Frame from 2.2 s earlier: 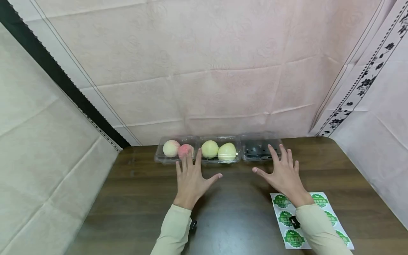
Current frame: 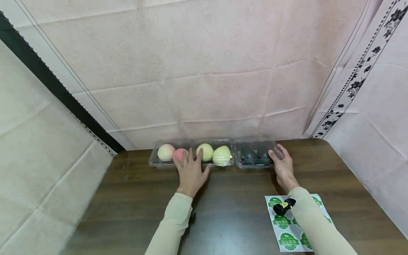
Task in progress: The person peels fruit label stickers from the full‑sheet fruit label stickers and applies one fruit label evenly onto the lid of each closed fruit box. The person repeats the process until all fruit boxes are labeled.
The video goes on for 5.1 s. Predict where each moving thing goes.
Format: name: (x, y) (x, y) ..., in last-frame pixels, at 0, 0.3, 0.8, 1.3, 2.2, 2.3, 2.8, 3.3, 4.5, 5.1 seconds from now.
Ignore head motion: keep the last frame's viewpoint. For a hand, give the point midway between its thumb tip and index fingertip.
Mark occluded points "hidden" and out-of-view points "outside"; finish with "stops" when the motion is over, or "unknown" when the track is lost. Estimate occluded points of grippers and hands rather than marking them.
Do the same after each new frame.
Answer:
clear plastic box of dark avocados: (256, 154) (256, 155) (257, 160) (257, 165) (259, 176) (259, 177) (254, 184) (247, 190) (232, 197) (230, 198)
left hand: (205, 156) (217, 161) (233, 173) (238, 176) (238, 186) (237, 187) (231, 193) (225, 201) (208, 208) (205, 211)
right hand: (274, 147) (275, 149) (277, 155) (279, 160) (281, 170) (281, 171) (276, 177) (270, 182) (253, 193) (250, 194)

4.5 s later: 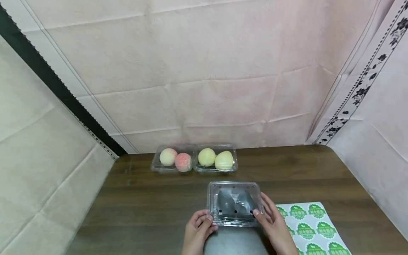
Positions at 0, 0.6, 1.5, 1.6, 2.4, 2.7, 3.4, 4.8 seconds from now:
clear plastic box of dark avocados: (235, 203) (233, 202) (233, 204) (233, 205) (231, 206) (232, 207) (233, 207) (223, 212)
left hand: (211, 215) (208, 217) (208, 204) (212, 205) (212, 206) (212, 207) (213, 207) (202, 215)
right hand: (256, 199) (253, 201) (252, 205) (250, 207) (263, 197) (268, 195) (281, 194) (281, 213)

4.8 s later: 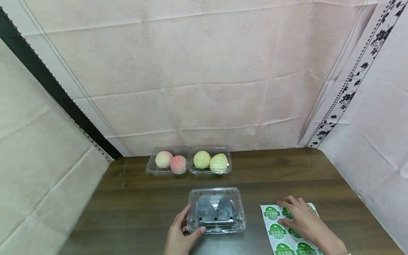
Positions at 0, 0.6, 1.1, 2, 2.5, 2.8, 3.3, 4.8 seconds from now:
clear plastic box of dark avocados: (216, 210) (216, 208) (215, 201) stops
white sheet of green fruit labels: (296, 232) (291, 229) (280, 224) (251, 213) (245, 201) (244, 202) (243, 219) (245, 225)
round green fruit label sticker: (272, 213) (268, 209) (257, 206) (230, 197) (227, 191) (228, 192) (228, 196) (253, 208)
left hand: (196, 216) (194, 210) (210, 204) (232, 198) (226, 190) (229, 191) (232, 192) (242, 207)
right hand: (274, 213) (271, 211) (261, 207) (240, 194) (242, 192) (241, 189) (238, 197) (242, 207)

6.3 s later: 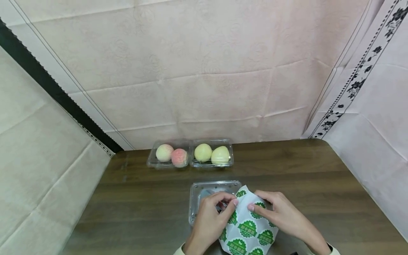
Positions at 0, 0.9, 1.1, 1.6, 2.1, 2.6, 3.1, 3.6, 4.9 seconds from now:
white sheet of green fruit labels: (248, 225) (259, 228) (262, 229) (273, 225) (281, 222) (280, 219) (277, 216) stops
round green fruit label sticker: (240, 196) (238, 200) (237, 199) (233, 197) (231, 199) (227, 197) (219, 189) (220, 188) (222, 187)
left hand: (237, 201) (233, 200) (231, 199) (224, 197) (222, 200) (220, 197) (211, 189) (213, 190) (227, 198)
right hand: (247, 205) (257, 205) (259, 205) (267, 203) (267, 199) (257, 198) (258, 195) (251, 192) (227, 200)

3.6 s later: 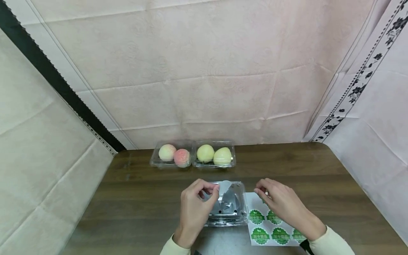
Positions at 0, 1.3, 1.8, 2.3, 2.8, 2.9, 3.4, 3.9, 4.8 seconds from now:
round green fruit label sticker: (224, 188) (226, 186) (231, 188) (236, 187) (231, 187) (230, 188) (226, 190) (223, 192) (220, 195)
left hand: (217, 189) (231, 197) (232, 204) (226, 201) (219, 191) (220, 192) (218, 192) (216, 195) (210, 199)
right hand: (254, 192) (231, 199) (238, 195) (243, 192) (240, 191) (238, 192) (237, 190) (229, 193) (227, 197)

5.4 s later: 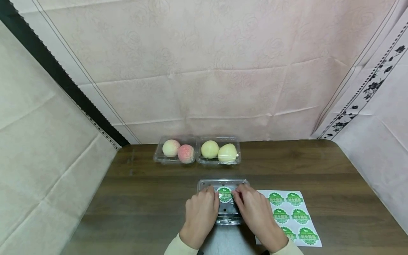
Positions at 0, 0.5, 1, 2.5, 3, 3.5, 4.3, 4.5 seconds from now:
left hand: (214, 196) (212, 187) (208, 182) (219, 205) (230, 220) (230, 207) (211, 190) (204, 187)
right hand: (233, 194) (236, 186) (240, 183) (234, 200) (222, 212) (222, 197) (244, 185) (246, 184)

